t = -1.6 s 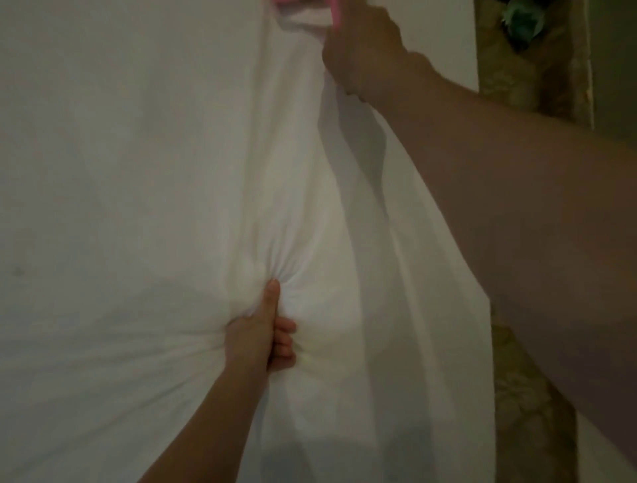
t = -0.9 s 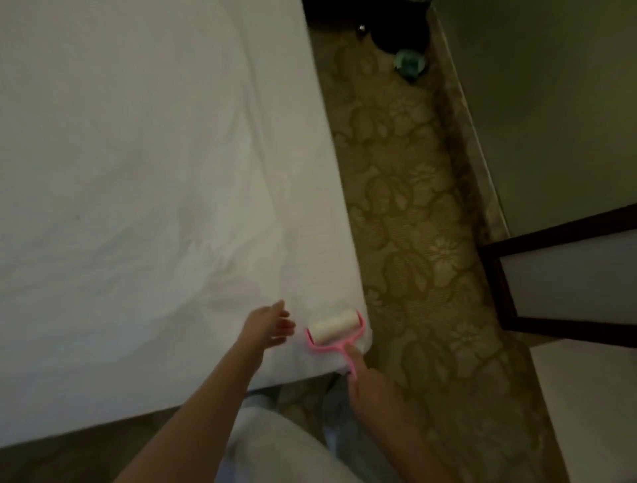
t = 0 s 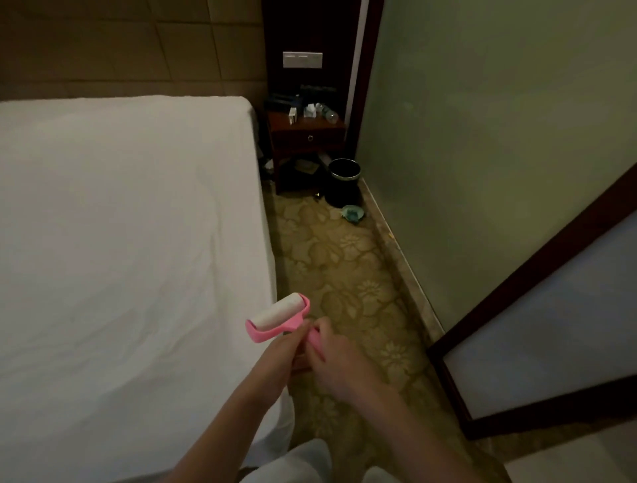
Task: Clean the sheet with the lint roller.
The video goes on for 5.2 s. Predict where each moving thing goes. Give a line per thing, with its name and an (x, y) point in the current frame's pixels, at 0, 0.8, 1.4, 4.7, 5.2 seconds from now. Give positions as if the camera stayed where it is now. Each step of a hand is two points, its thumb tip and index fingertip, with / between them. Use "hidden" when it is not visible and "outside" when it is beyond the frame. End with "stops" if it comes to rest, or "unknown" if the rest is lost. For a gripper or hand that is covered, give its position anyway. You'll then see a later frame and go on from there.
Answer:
pink lint roller: (286, 323) (266, 229) (262, 245) hidden (213, 233)
left hand: (309, 327)/(320, 335) (272, 238)/(279, 243) (221, 264)/(230, 266) (203, 271)/(207, 284) (216, 234)/(216, 243)
right hand: (304, 333)/(305, 333) (277, 228)/(277, 230) (272, 245)/(262, 243) unknown

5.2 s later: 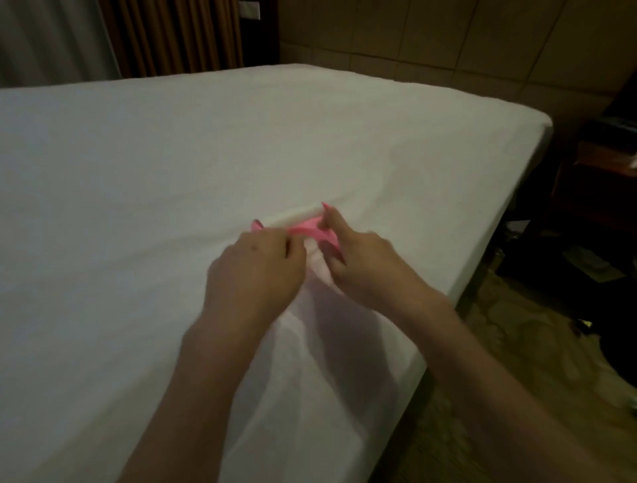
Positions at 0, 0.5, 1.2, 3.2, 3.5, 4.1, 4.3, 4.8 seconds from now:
pink lint roller: (304, 226) (322, 228) (376, 205) (455, 186) (488, 187) (386, 150) (423, 170) (474, 224)
left hand: (299, 229)/(289, 254) (292, 252)/(275, 282) (339, 236)/(331, 248) (358, 214)/(353, 230) (359, 210)/(355, 225) (358, 210)/(355, 230) (358, 209)/(358, 232) (344, 201)/(353, 221)
right hand: (319, 242)/(316, 217) (347, 248)/(341, 229) (390, 214)/(388, 196) (477, 189)/(471, 187) (514, 181)/(501, 188) (397, 153)/(394, 142) (435, 172)/(435, 167) (497, 241)/(488, 229)

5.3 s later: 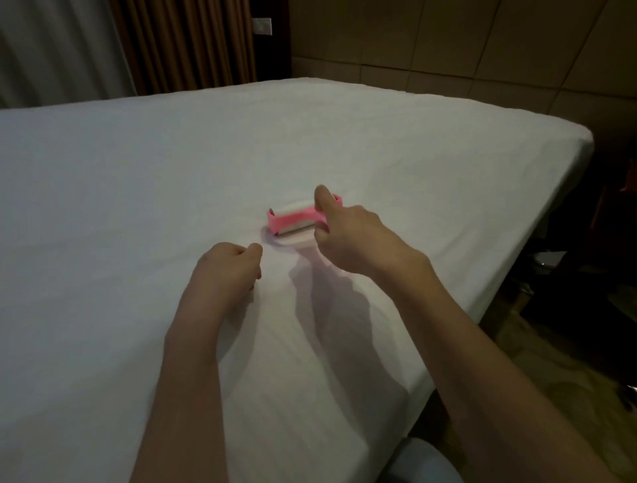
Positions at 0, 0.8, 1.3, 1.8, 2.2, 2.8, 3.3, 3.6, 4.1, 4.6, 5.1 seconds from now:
pink lint roller: (308, 215) (308, 257) (373, 320) (409, 238) (339, 173) (446, 256) (347, 176) (326, 156) (384, 204) (558, 256) (432, 167)
left hand: (249, 248)/(258, 276) (241, 244)/(245, 271) (244, 244)/(243, 269) (328, 226)/(319, 251) (324, 222)/(314, 244) (325, 224)/(313, 239) (324, 224)/(314, 238) (321, 223)/(313, 243) (325, 226)/(315, 248) (376, 223)/(364, 240) (406, 211)/(392, 222)
right hand: (320, 221)/(315, 204) (324, 273)/(320, 248) (402, 365)/(397, 341) (421, 255)/(424, 245) (356, 173)/(355, 170) (472, 282)/(468, 266) (363, 178)/(363, 173) (343, 161)/(337, 145) (401, 205)/(403, 202) (588, 273)/(576, 258) (446, 175)/(448, 163)

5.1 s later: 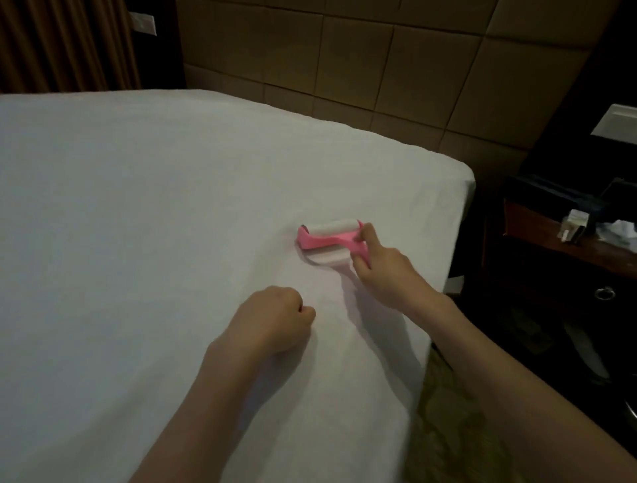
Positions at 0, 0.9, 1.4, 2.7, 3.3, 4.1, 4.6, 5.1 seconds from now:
pink lint roller: (335, 238) (462, 268) (376, 188) (355, 173) (301, 153) (389, 162) (315, 139) (439, 175)
left hand: (306, 301)/(289, 319) (343, 287)/(326, 280) (389, 260)/(370, 241) (367, 212)/(345, 223) (369, 207)/(346, 215) (375, 186)/(357, 188) (375, 181)/(359, 185) (386, 183)/(369, 182)
right hand: (352, 250)/(353, 232) (491, 294)/(480, 277) (388, 195)/(378, 179) (366, 180)/(360, 167) (314, 156)/(308, 147) (399, 170)/(401, 161) (326, 143)/(318, 131) (455, 184)/(453, 177)

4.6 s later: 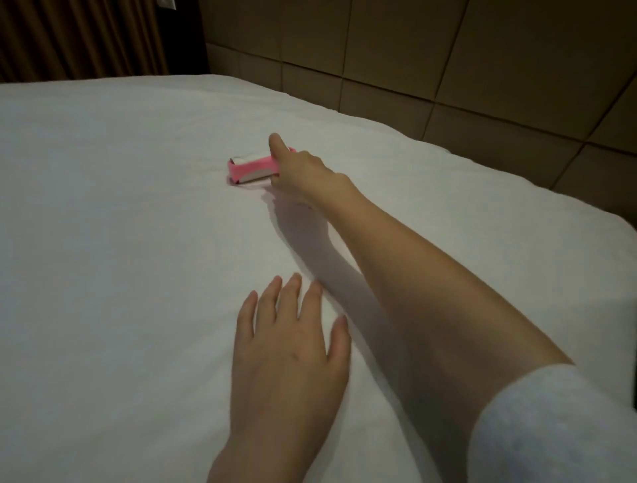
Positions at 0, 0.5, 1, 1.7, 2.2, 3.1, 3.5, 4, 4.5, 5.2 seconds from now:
pink lint roller: (261, 166) (566, 377) (532, 266) (362, 159) (602, 303) (485, 158) (536, 202) outside (534, 171) outside
left hand: (340, 316)/(319, 295) (372, 325)/(341, 296) (448, 277)/(419, 240) (452, 265)/(425, 233) (447, 285)/(434, 265) (479, 302)/(459, 297) (489, 286)/(475, 253) (491, 289)/(475, 251) (483, 289)/(457, 307) (482, 276)/(460, 243)
right hand: (284, 175)/(272, 148) outside/(635, 403) (556, 295)/(571, 273) (379, 168)/(380, 155) outside (505, 169)/(510, 135) (561, 216)/(558, 189) outside (555, 190)/(566, 150) outside

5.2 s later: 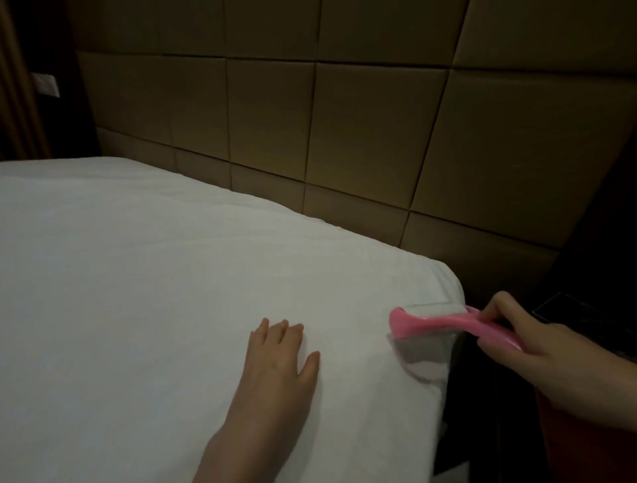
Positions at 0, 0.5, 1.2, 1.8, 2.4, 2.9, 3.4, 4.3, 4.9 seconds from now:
pink lint roller: (443, 320) (278, 245) (260, 224) (307, 303) (74, 261) (76, 256) (118, 294) (138, 241) (175, 203)
left hand: (313, 340)/(302, 311) (269, 308)/(252, 281) (255, 295)/(259, 313) (148, 333)/(133, 316) (45, 340)/(11, 319) (46, 335)/(19, 312) (70, 347)/(35, 324) (79, 334)/(52, 339) (158, 259)/(143, 257)
right hand: (470, 336)/(474, 327) (296, 250)/(290, 237) (273, 231)/(268, 217) (339, 325)/(341, 299) (98, 265)/(96, 247) (95, 265)/(94, 245) (137, 314)/(132, 275) (152, 255)/(151, 250) (181, 214)/(182, 206)

